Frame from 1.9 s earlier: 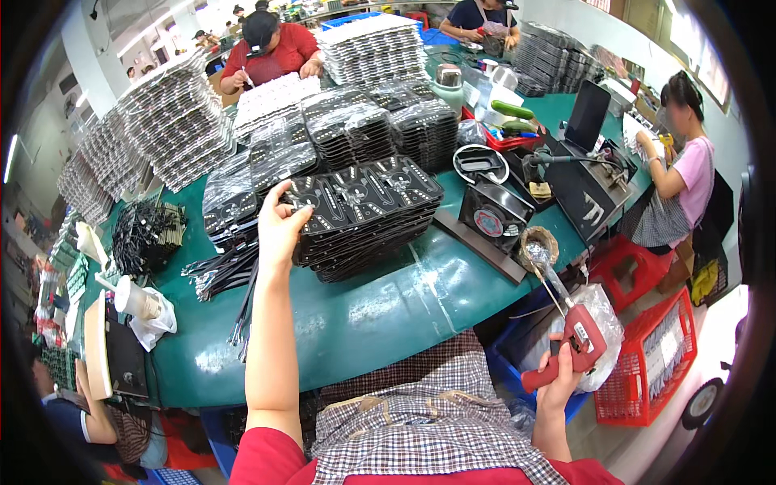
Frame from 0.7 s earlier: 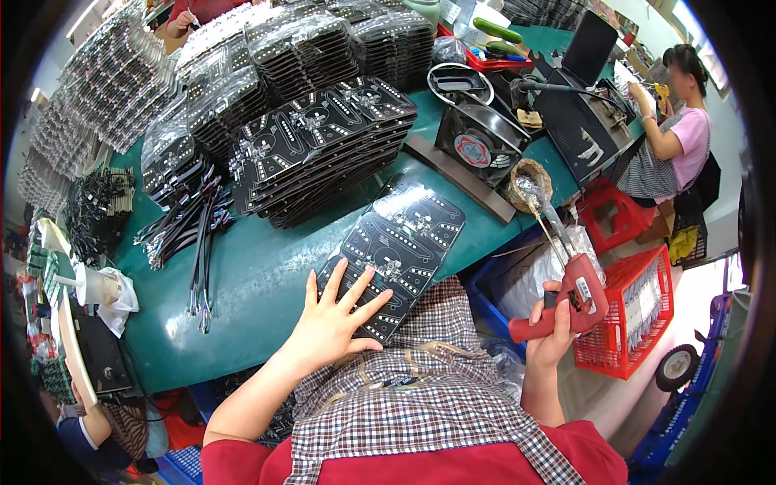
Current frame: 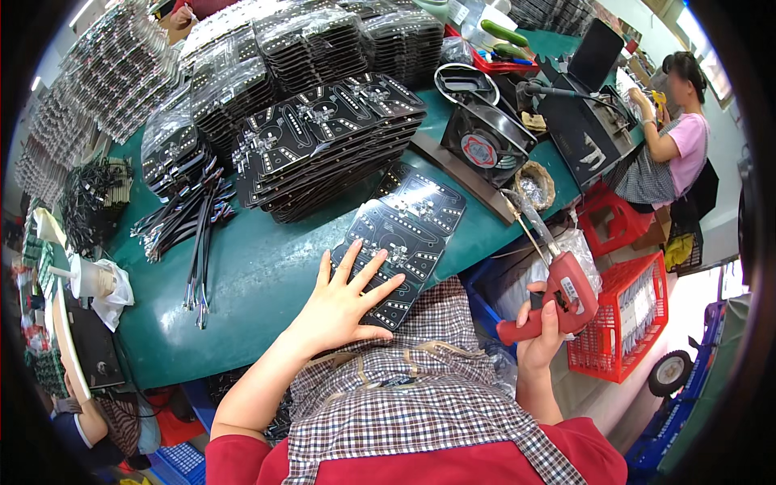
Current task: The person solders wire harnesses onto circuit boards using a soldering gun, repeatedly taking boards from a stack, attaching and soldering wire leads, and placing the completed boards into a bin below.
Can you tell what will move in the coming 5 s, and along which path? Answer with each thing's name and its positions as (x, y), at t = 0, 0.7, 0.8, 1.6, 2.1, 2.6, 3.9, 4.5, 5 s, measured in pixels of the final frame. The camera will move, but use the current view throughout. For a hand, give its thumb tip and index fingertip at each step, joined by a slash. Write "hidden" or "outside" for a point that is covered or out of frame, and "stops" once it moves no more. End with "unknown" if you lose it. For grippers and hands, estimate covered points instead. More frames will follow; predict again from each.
red soldering gun: (572, 300) (563, 304) (564, 308) (563, 310) (559, 300) (564, 296) (536, 316) (508, 338) (508, 331)
black wire harness: hidden hidden hidden hidden hidden hidden (282, 298) (322, 339) (292, 324)
stack of black circuit boards: (326, 145) (321, 144) (325, 138) (321, 139) (307, 197) stops

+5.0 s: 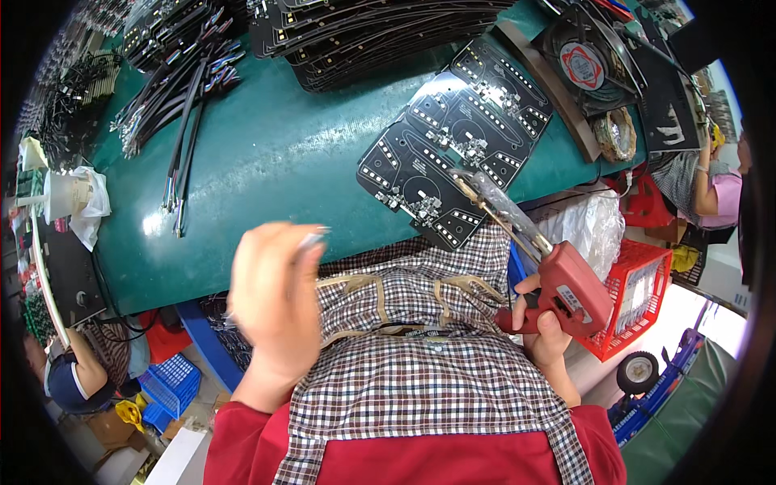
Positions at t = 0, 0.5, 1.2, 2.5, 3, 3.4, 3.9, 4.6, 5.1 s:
red soldering gun: (572, 291) (549, 317) (537, 317) (543, 315) (538, 318) (540, 323) (537, 328) stops
black wire harness: (306, 241) (322, 266) (317, 280) (318, 286) (320, 287) (322, 293) (323, 304) stops
left hand: (314, 239)/(308, 224) (392, 238)/(396, 218) (396, 240)/(403, 215) (394, 239)/(404, 217) (395, 240)/(405, 216) (400, 245)/(409, 224) (399, 241)/(408, 225) (400, 244)/(410, 227) (402, 256)/(412, 226)
right hand: (546, 318)/(542, 262) (512, 351)/(519, 286) (491, 345)/(508, 284) (497, 344)/(508, 286) (495, 342)/(497, 311) (498, 347)/(497, 316) (491, 348)/(497, 315) (491, 351)/(495, 315) (492, 349)/(506, 300)

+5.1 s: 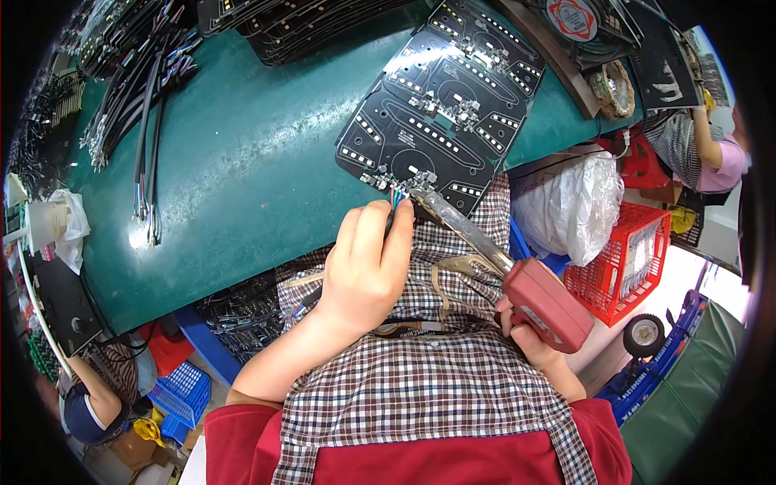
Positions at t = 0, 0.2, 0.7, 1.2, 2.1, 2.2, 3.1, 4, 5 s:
red soldering gun: (547, 304) (545, 304) (554, 302) (588, 260) (588, 233) (593, 236) (598, 237) (584, 237) (578, 237)
black wire harness: (315, 299) (314, 300) (304, 312) (355, 271) (355, 271) (355, 271) (355, 271) hidden hidden
black wire harness: hidden hidden hidden (149, 102) (203, 184) (187, 231) (99, 90) (331, 221) (337, 225)
left hand: (394, 237)/(402, 203) (391, 237)/(397, 203) (388, 231)/(394, 196) (158, 132)/(129, 115) (222, 195)/(200, 162) (239, 160)/(232, 131) (100, 110)/(103, 68) (416, 164)/(429, 132) (416, 173)/(431, 131)
right hand: (502, 331)/(512, 275) (502, 331)/(512, 275) (496, 328)/(510, 281) (565, 282)/(557, 233) (567, 258)/(560, 212) (570, 261)/(562, 213) (572, 264)/(559, 215) (551, 269)/(541, 219) (543, 275)/(542, 213)

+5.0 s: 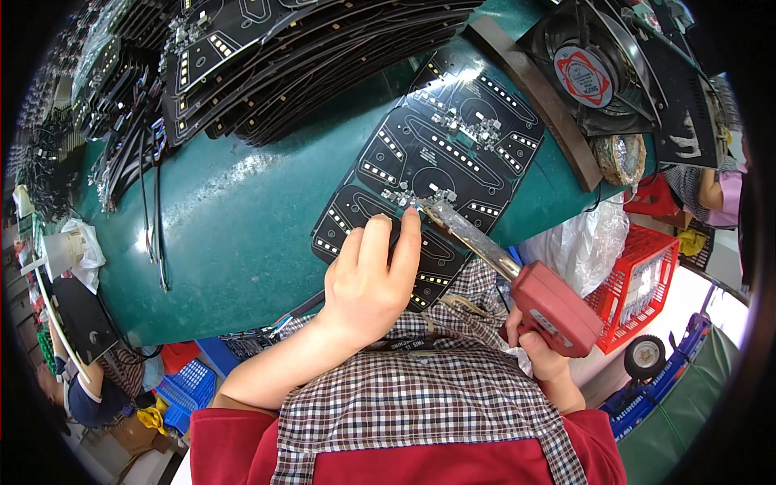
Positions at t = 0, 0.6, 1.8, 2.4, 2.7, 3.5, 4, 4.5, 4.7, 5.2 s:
red soldering gun: (554, 308) (563, 307) (560, 310) (543, 317) (561, 318) (551, 310) (555, 317) (546, 314) (541, 317) (585, 308)
black wire harness: (316, 299) (315, 300) (315, 309) (316, 309) (316, 310) (405, 222) (412, 213) (413, 212) (415, 211) (369, 290)
left hand: (394, 247)/(409, 210) (395, 247)/(408, 211) (400, 248)/(408, 210) (401, 248)/(408, 208) (401, 248)/(408, 208) (401, 253)/(412, 212) (406, 247)/(415, 215) (408, 245)/(417, 213) (409, 243)/(419, 211) (271, 189)/(266, 177)
right hand: (510, 344)/(525, 277) (528, 344)/(533, 269) (520, 346)/(529, 273) (497, 339)/(521, 283) (521, 342)/(512, 308) (505, 343)/(525, 275) (503, 343)/(526, 284) (498, 339)/(515, 289) (496, 337)/(517, 291) (557, 330)/(562, 287)

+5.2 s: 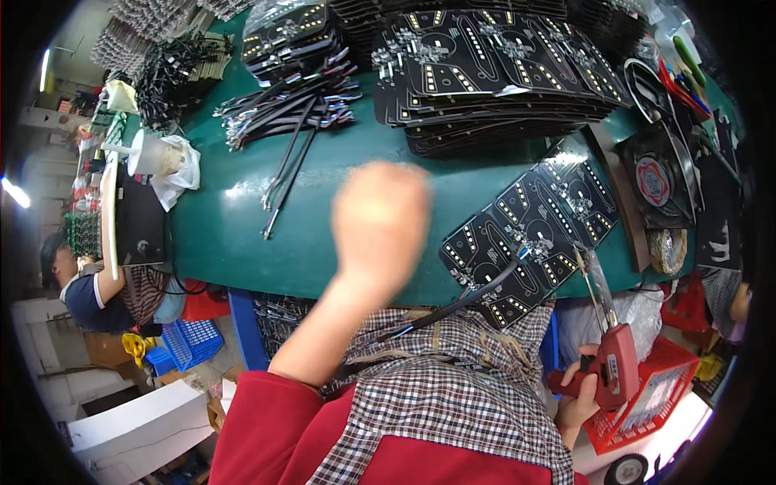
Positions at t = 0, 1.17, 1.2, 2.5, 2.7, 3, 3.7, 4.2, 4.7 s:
red soldering gun: (615, 364) (625, 353) (625, 354) (633, 314) (629, 313) (629, 311) (629, 316) (623, 317) (618, 326)
black wire harness: (289, 155) (417, 202) (427, 210) (473, 247) (473, 246) (474, 245) (475, 245) (478, 248) (480, 251)
left hand: (417, 193)/(417, 183) (407, 215)/(423, 198) (411, 216)/(430, 198) (523, 237)/(554, 208) (526, 242)/(553, 207) stops
right hand: (590, 377)/(600, 345) (603, 365)/(613, 330) (603, 365)/(613, 330) (610, 331)/(614, 289) (604, 330)/(610, 287) (604, 332)/(607, 292) (605, 333)/(615, 287) (598, 333)/(601, 296) (587, 341)/(604, 295)

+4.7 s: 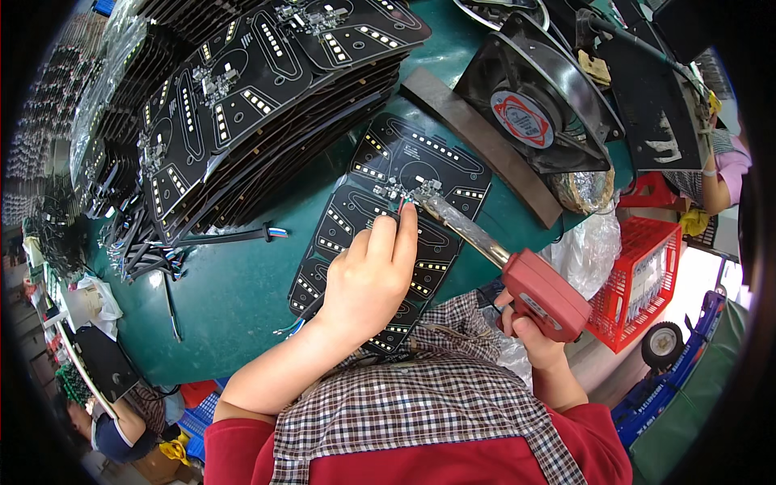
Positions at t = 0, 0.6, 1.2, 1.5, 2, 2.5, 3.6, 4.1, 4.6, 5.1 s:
red soldering gun: (544, 295) (552, 297) (542, 298) (543, 301) (538, 300) (550, 305) (581, 332) (610, 348) (584, 356) (609, 362)
black circuit board panel: (389, 233) (389, 233) (389, 233) (389, 233) (389, 233) (389, 233) (389, 223) (291, 410) (259, 384) hidden
black wire harness: (316, 306) (320, 309) (324, 307) (321, 306) (322, 305) (322, 304) (334, 297) hidden hidden hidden
left hand: (390, 250)/(402, 205) (392, 248)/(402, 208) (393, 249)/(405, 208) (391, 247)/(413, 210) (392, 246)/(412, 209) (394, 247)/(413, 209) (442, 291)/(418, 220) (237, 451)/(236, 433) (260, 405)/(256, 396) (281, 372)/(275, 361)
right hand: (504, 327)/(519, 261) (519, 331)/(522, 263) (500, 330)/(516, 264) (505, 333)/(520, 264) (496, 330)/(513, 268) (505, 334)/(521, 270) (555, 351)/(567, 302) (594, 348)/(603, 313) (559, 369)/(574, 314) (582, 371)/(604, 330)

